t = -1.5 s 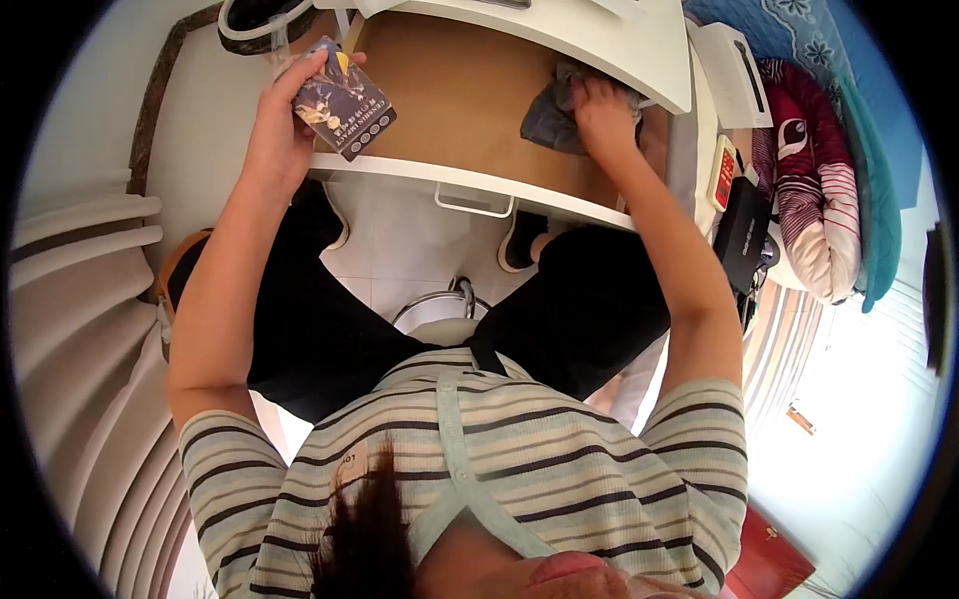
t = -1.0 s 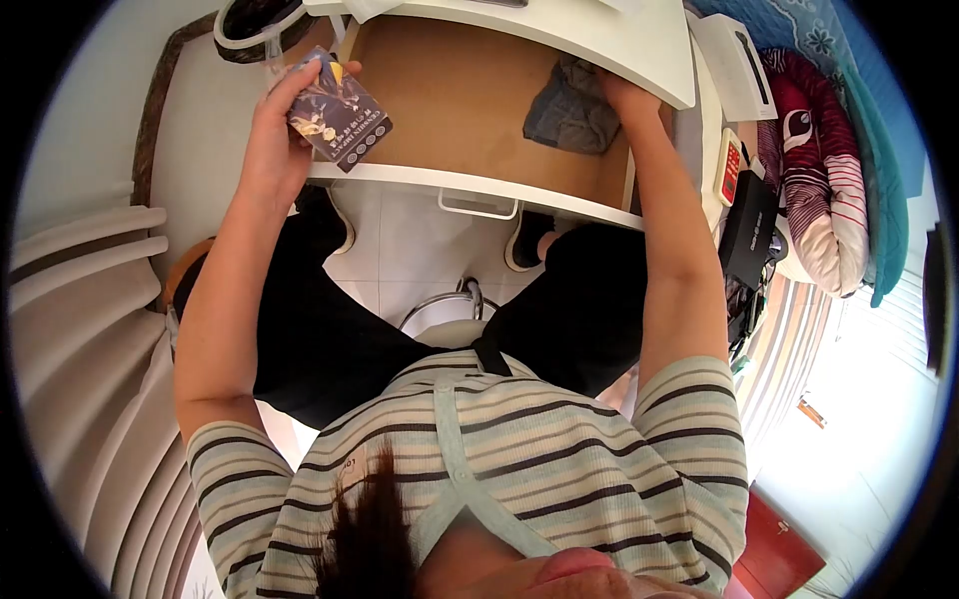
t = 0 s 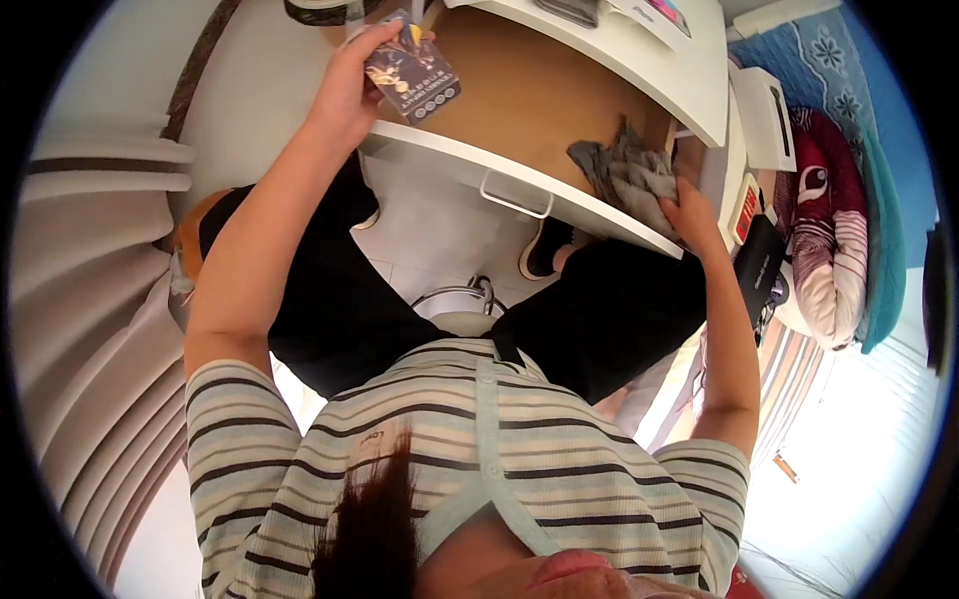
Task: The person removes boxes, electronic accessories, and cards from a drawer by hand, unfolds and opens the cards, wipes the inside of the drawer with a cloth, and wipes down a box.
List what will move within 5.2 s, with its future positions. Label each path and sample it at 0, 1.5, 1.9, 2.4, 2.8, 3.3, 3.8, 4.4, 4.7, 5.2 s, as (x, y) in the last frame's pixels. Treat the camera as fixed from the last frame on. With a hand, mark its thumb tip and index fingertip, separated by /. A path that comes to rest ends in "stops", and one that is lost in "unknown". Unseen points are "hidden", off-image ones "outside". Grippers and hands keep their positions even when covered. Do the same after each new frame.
gray cloth: (626, 177) (412, 111) (456, 110) (604, 160) (613, 134) (524, 137) (628, 177) (618, 171) (624, 156) (601, 181)
small illustrated card box: (411, 72) (339, 36) (348, 43) (399, 58) (429, 81) (436, 85) (436, 85) (443, 87) (449, 86) (436, 68)
small black accessory with clear plastic piece: (355, 18) hidden hidden hidden (394, 3) (408, 4) (415, 3) (425, 11) (429, 13) (431, 2)
left hand: (395, 24)/(416, 31) outside outside (384, 6)/(413, 10) (428, 28)/(433, 38) (433, 35)/(438, 41) (439, 32)/(451, 43) (452, 35)/(460, 49) (453, 30)/(462, 48) (431, 19)/(454, 37)
right hand: (661, 198)/(672, 192) (434, 127)/(404, 106) (492, 131)/(459, 98) (629, 195)/(601, 172) (617, 159)/(620, 132) (536, 158)/(530, 134) (646, 197)/(638, 173) (658, 179)/(654, 161) (647, 147)/(643, 130) (615, 182)/(617, 172)

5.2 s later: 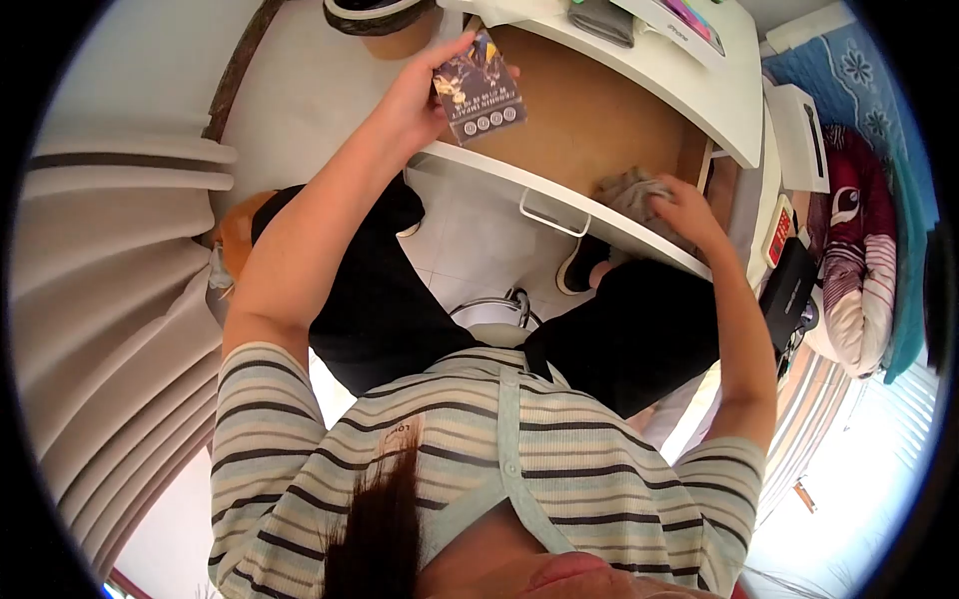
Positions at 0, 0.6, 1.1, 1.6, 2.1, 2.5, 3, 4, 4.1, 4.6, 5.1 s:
gray cloth: (638, 201) (737, 92) (746, 103) stops
small illustrated card box: (478, 88) (439, 45) (511, 79) (529, 106) (591, 146) (659, 164) (672, 174) stops
small black accessory with clear plastic piece: (471, 23) (475, 8) (550, 59) (514, 43) (562, 55) (589, 103) (587, 123) (556, 175) (556, 175) (541, 159) hidden
white electric shaver box: (797, 138) (797, 138) (797, 138) (797, 138) (797, 138) (797, 138) (797, 138) (831, 144) (825, 145) (707, 92) (560, 28)
left hand: (472, 39)/(494, 57) outside (501, 21)/(537, 42) (516, 56)/(539, 73) (578, 78)/(580, 93) (601, 88)/(592, 102) (596, 111)/(596, 120) (550, 176)/(547, 167) (546, 180)/(549, 170) (536, 176)/(546, 149) (560, 14)/outside
right hand: (652, 202)/(654, 192) (736, 96)/(757, 78) (537, 130)/(530, 99) (553, 106)/(550, 104) (614, 166)/(606, 123) (663, 162)/(667, 148) (816, 180)/(824, 183) (853, 199)/(849, 191) (856, 209)/(851, 196) (799, 181)/(780, 146) (693, 152)/(635, 132)

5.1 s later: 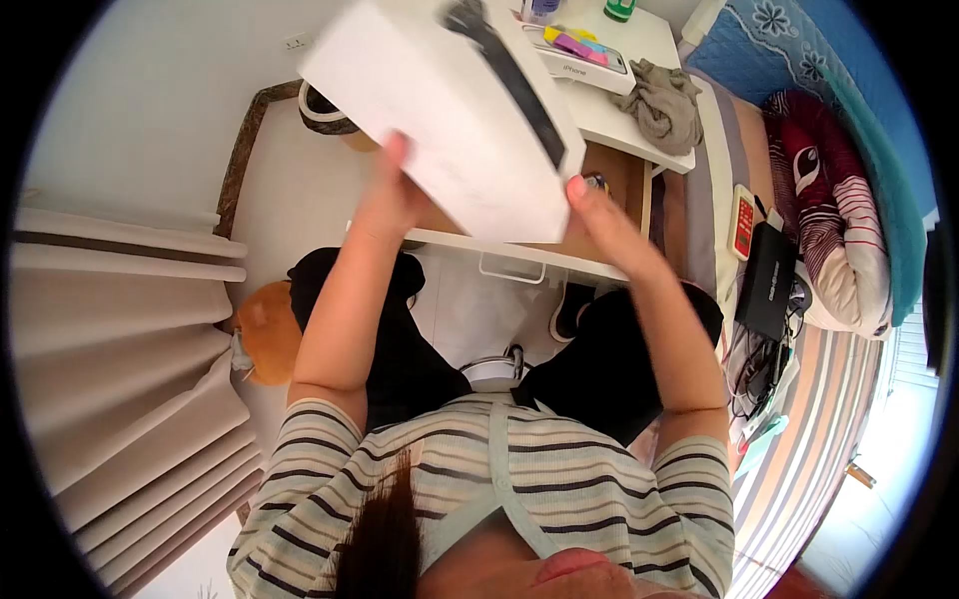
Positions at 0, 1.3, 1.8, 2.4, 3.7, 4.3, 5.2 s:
gray cloth: (662, 105) (597, 197) (626, 155) (642, 158) (634, 151) (549, 171) (605, 221)
white electric shaver box: (450, 112) (497, 174) (517, 214) (526, 210) (507, 233) (472, 159) (495, 139)
left hand: (395, 125)/(429, 86) (406, 137)/(482, 130) (478, 179)/(523, 185) (478, 166)/(529, 177) (453, 173)/(505, 187) (426, 149)/(470, 128) (423, 171)/(435, 131)
right hand: (563, 179)/(529, 179) (593, 215)/(611, 185) (621, 152)/(644, 113) (657, 94)/(661, 74) (655, 132)/(662, 101) (544, 191)/(546, 171) (585, 195)/(621, 174)

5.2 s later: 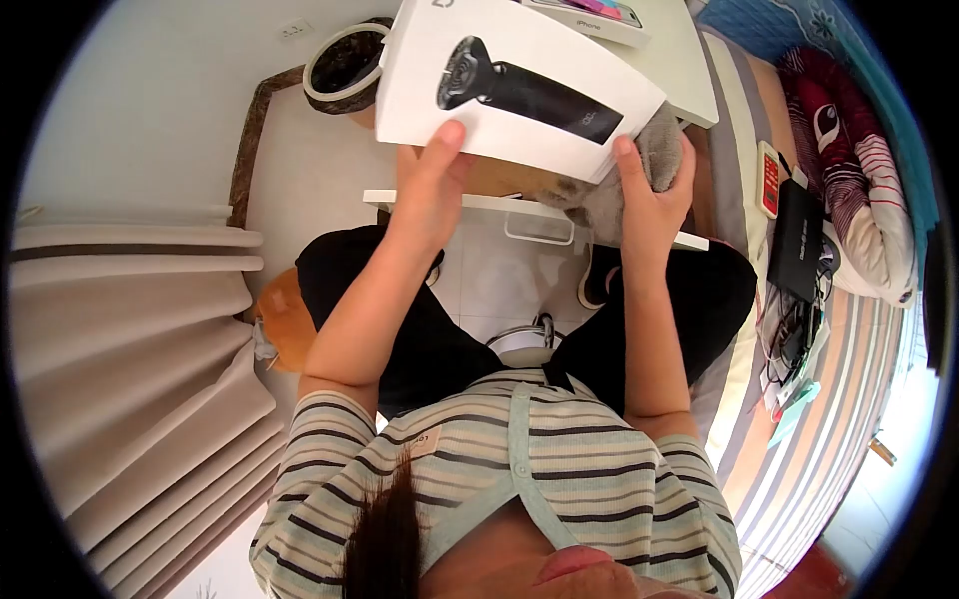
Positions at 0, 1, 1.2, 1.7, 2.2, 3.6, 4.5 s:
gray cloth: (637, 172) (607, 246) (633, 251) (611, 153) (654, 112) (662, 87) (662, 87)
white electric shaver box: (517, 87) (581, 110) (586, 127) (543, 69) (500, 69) (468, 152) (509, 100)
left hand: (445, 118)/(452, 84) (496, 131)/(449, 75) (458, 131)/(440, 50) (474, 108)/(508, 100) (379, 103)/(440, 81) (382, 122)/(403, 130) (463, 96)/(442, 83)
right hand: (617, 142)/(650, 122) (665, 220)/(647, 174) (681, 231)/(679, 176) (572, 131)/(618, 105) (707, 46)/(729, 41) (575, 115)/(556, 126) (560, 82)/(556, 91)

